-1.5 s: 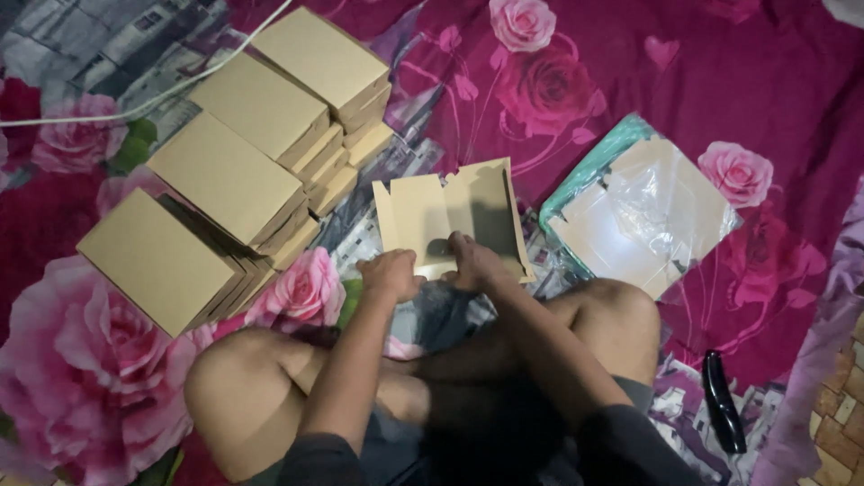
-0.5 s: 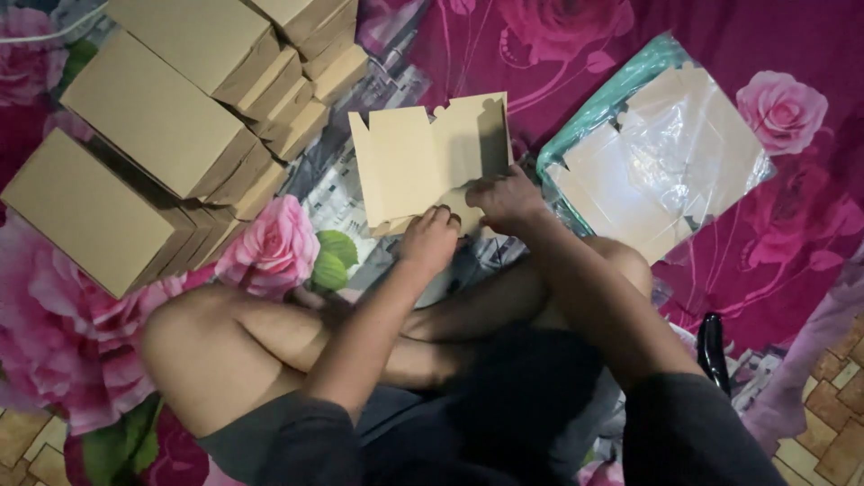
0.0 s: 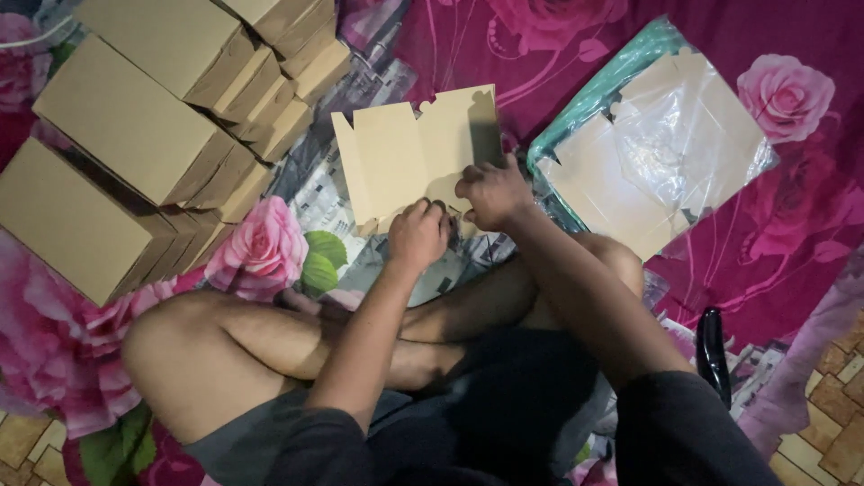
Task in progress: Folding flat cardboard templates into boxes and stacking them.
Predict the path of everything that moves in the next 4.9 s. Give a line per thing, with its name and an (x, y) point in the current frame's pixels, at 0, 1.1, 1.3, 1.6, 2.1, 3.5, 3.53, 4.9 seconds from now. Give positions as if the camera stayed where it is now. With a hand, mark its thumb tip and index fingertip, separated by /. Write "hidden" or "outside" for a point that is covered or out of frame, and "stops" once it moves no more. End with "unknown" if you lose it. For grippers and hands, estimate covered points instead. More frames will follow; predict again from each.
brown cardboard box template: (420, 159) (433, 159) (435, 159) (437, 159) (435, 159) (399, 175) stops
left hand: (446, 217)/(436, 216) (437, 220)/(437, 210) (440, 222)/(437, 212) (441, 220)/(437, 211) (445, 221)/(438, 211) (435, 255)/(431, 226) (436, 251)/(430, 226) (431, 221)/(418, 200)
right hand: (467, 215)/(465, 196) (468, 209)/(471, 193) (473, 208)/(475, 191) (469, 210)/(471, 189) (472, 206)/(470, 190) (483, 246)/(472, 208) (481, 247)/(471, 209) (467, 218)/(479, 182)

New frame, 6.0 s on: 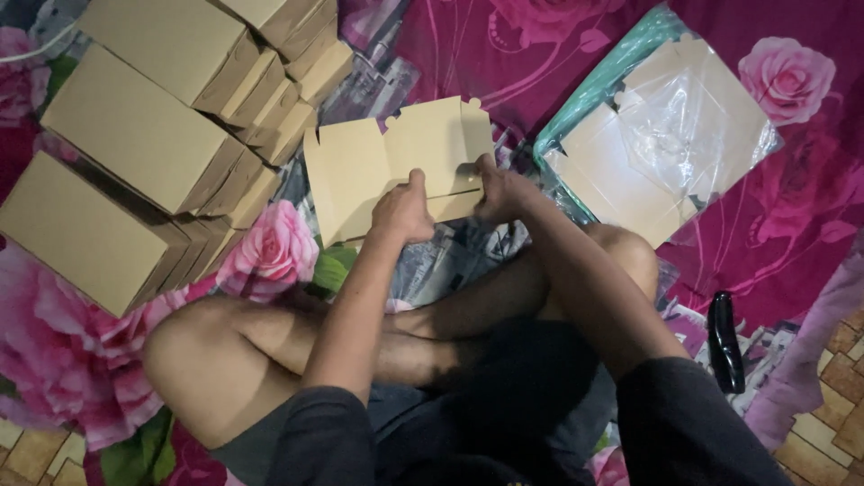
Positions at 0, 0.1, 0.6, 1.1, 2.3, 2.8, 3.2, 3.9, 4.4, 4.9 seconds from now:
brown cardboard box template: (402, 169) (402, 169) (396, 170) (400, 170) (403, 174) (400, 174) (403, 175) (405, 172) (401, 164) (438, 190)
left hand: (427, 216)/(417, 189) (434, 217)/(420, 191) (444, 209)/(445, 199) (473, 216)/(469, 219) (476, 207)/(473, 196) (470, 206)/(474, 199) (469, 206)/(474, 199) (482, 206)/(483, 197) (482, 208)/(480, 209) (520, 217)/(522, 212)
right hand: (472, 205)/(480, 170) (465, 209)/(479, 171) (503, 198)/(493, 189) (505, 222)/(497, 200) (481, 213)/(503, 194) (498, 198)/(507, 178) (488, 208)/(510, 180) (496, 206)/(514, 172) (540, 143)/(542, 134) (576, 119)/(570, 111)

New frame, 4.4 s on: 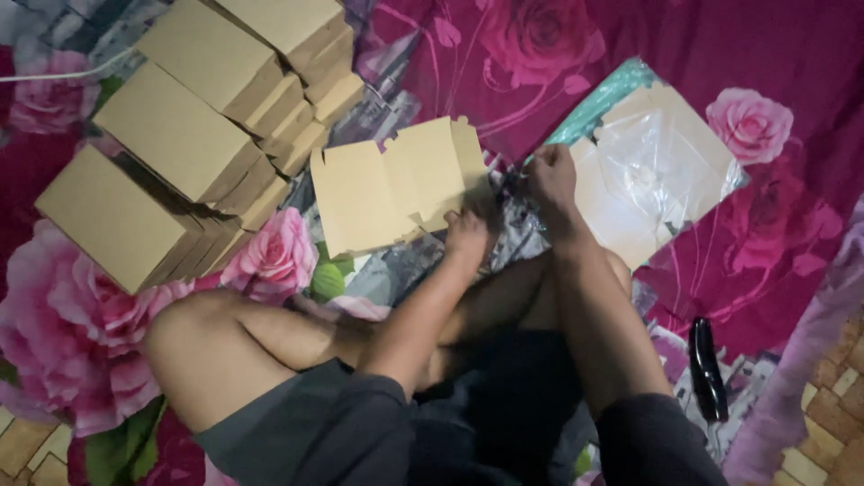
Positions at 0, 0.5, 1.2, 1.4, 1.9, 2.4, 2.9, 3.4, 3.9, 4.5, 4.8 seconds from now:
brown cardboard box template: (402, 185) (431, 196) (465, 148) (449, 185) (460, 199) (466, 193) (465, 195) stops
left hand: (474, 228)/(473, 230) (503, 225)/(505, 220) (337, 193)/(346, 157) (354, 233)/(356, 203) (385, 255)/(382, 242) (388, 237)/(381, 245) (379, 232)/(367, 229) (375, 237)/(369, 233) (377, 239)/(366, 235) (383, 235)/(383, 226) (395, 248)/(401, 239)
right hand: (527, 169)/(529, 161) (558, 149)/(553, 142) (506, 174)/(501, 181) (463, 215)/(466, 221) (461, 257)/(452, 235) (407, 243)/(404, 225) (401, 234)/(413, 233) (400, 234)/(411, 232) (402, 238)/(415, 233) (439, 228)/(440, 223) (460, 245)/(456, 230)

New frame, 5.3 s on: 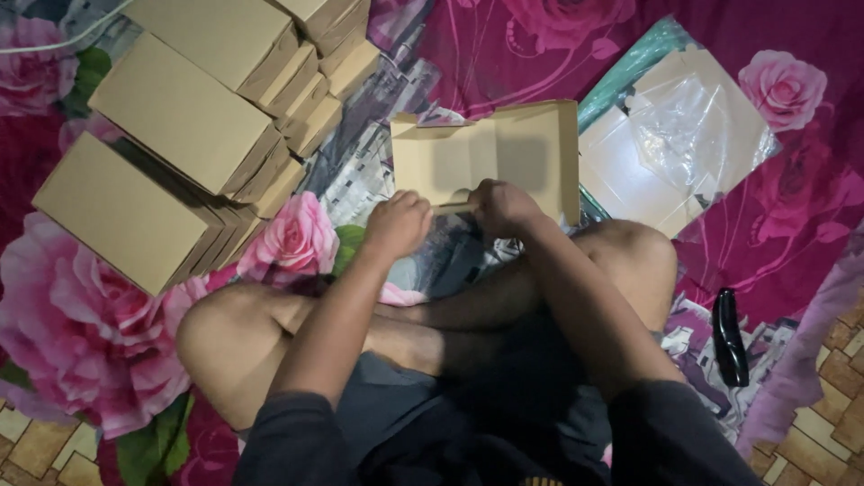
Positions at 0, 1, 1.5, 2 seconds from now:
left hand: (429, 213)/(425, 213) (440, 200)/(416, 188) (439, 207)/(417, 186) (426, 207)/(410, 180)
right hand: (479, 211)/(472, 202) (464, 203)/(482, 183) (459, 207)/(478, 183) (481, 201)/(485, 184)

